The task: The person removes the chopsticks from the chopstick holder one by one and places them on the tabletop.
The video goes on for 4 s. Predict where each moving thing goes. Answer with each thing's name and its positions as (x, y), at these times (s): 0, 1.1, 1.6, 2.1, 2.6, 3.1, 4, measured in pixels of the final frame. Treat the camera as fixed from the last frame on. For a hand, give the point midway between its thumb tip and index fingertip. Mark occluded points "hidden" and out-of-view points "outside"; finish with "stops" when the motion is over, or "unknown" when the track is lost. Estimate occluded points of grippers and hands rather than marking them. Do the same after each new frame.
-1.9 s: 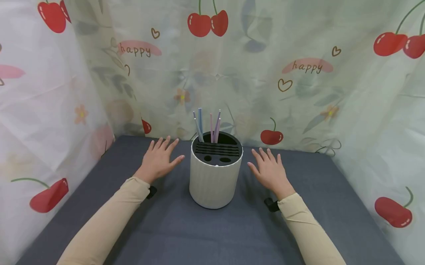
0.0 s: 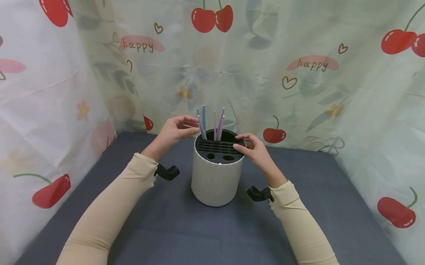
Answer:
purple chopstick: (200, 123) (201, 124) (201, 124) (187, 80) (170, 140) (171, 182) (173, 184)
left hand: (199, 127) (202, 129) (202, 128) (188, 76) (174, 117) (178, 160) (179, 164)

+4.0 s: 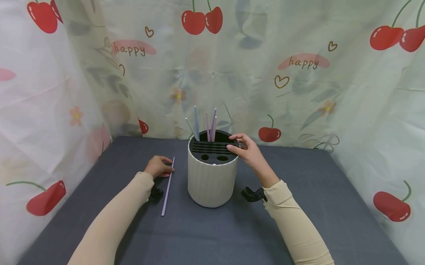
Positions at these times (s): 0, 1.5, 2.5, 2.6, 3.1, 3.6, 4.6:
pale green chopstick: (191, 130) (191, 128) (155, 154) (155, 165) (154, 186) stops
left hand: (175, 166) (195, 132) (161, 130) (162, 142) (163, 164) (163, 165) (192, 123)

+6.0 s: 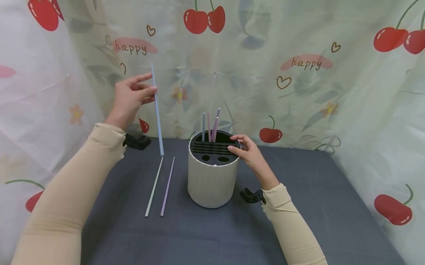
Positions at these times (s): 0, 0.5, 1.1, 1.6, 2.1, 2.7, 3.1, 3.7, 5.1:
blue chopstick: (157, 108) (141, 178) (140, 187) (141, 187) (142, 192) stops
blue chopstick: (203, 127) (203, 127) (203, 127) (203, 127) (203, 127) (205, 127) (171, 135) (138, 143) (126, 187)
left hand: (158, 81) (150, 154) (150, 166) (150, 166) (169, 130) (204, 131) unknown

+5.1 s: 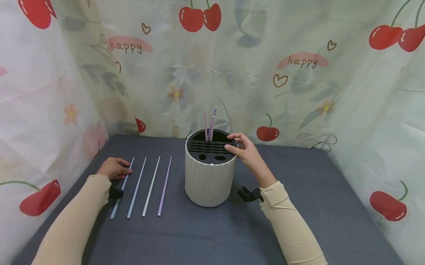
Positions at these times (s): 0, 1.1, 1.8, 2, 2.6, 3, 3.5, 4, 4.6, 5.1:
pink chopstick: (206, 126) (206, 126) (209, 126) (208, 126) (154, 75) (121, 131) (112, 182) (113, 188) stops
left hand: (134, 167) (204, 125) (209, 132) (209, 130) (151, 63) (128, 111) (123, 162) (125, 169) (125, 169) (135, 134)

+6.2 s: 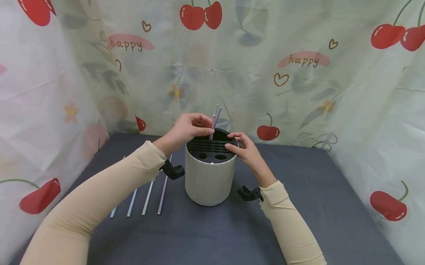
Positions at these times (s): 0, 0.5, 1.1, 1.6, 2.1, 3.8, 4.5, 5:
pink chopstick: (213, 127) (210, 122) (143, 82) (110, 149) (103, 187) (114, 166) stops
left hand: (214, 128) (211, 123) (139, 65) (116, 128) (116, 166) unknown

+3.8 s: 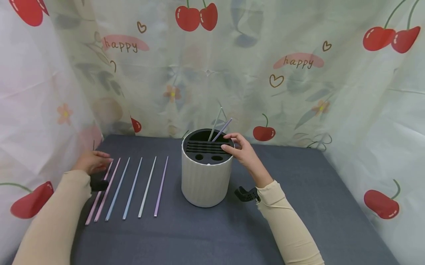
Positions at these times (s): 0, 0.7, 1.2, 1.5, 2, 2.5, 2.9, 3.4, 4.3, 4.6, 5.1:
pale green chopstick: (215, 124) (215, 124) (215, 124) (215, 124) (190, 94) (142, 121) (137, 175) (139, 185) stops

